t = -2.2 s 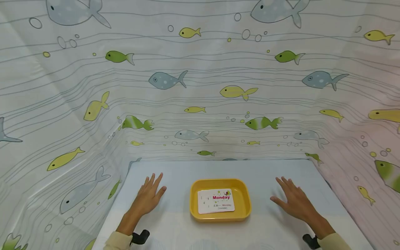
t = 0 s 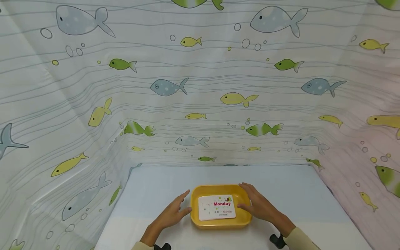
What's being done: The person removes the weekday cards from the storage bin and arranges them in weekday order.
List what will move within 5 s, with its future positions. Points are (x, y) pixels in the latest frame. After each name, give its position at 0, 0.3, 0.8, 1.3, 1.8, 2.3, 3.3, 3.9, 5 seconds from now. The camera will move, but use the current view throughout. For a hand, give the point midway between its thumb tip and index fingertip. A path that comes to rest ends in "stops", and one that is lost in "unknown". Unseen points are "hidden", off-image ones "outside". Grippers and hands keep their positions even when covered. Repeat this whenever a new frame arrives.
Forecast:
right hand: (234, 196) (232, 198) (228, 200) (225, 203) (224, 203) (223, 205) (220, 209) (221, 210) (222, 206)

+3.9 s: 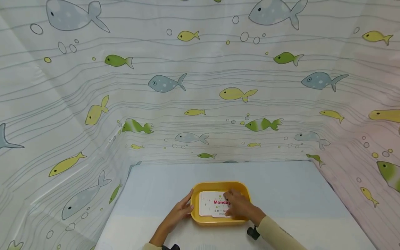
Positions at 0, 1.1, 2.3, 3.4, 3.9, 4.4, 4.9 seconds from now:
white Monday card: (223, 205) (222, 203) (222, 205) (229, 198) (247, 189) (261, 187) (264, 184)
right hand: (220, 206) (221, 202) (222, 197) (232, 190) (250, 182) (264, 181) (266, 177)

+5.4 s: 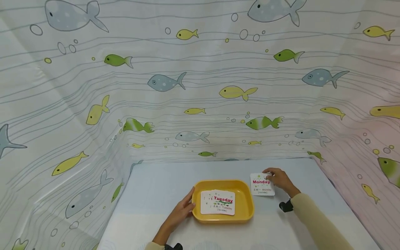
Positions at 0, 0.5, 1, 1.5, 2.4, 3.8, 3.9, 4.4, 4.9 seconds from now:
right hand: (263, 176) (262, 178) (260, 180) (260, 183) (258, 184) (257, 176) (254, 176) (242, 180) (232, 192)

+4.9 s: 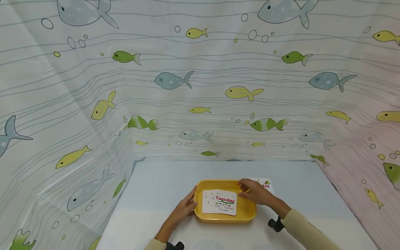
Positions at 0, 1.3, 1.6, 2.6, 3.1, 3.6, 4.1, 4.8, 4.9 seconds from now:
right hand: (234, 191) (225, 200) (224, 202) (223, 201) (222, 202) (221, 204) (220, 204) (221, 199) (221, 199)

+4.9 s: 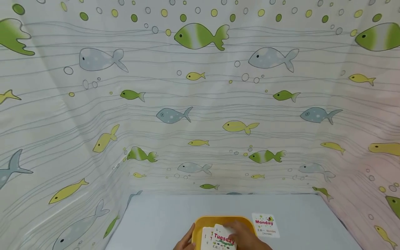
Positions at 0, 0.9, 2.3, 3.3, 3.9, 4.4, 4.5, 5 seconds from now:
white Tuesday card: (223, 239) (233, 229) (284, 212) (291, 221) (290, 222) stops
right hand: (222, 234) (233, 219) (283, 204) (288, 212) (288, 212) (289, 215) (290, 215) (289, 220)

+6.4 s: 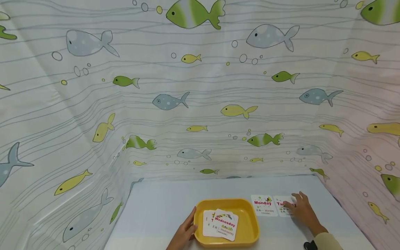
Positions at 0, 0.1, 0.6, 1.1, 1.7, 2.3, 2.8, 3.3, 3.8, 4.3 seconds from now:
right hand: (285, 200) (286, 199) (263, 197) (246, 201) (230, 214) (225, 216) (222, 222) stops

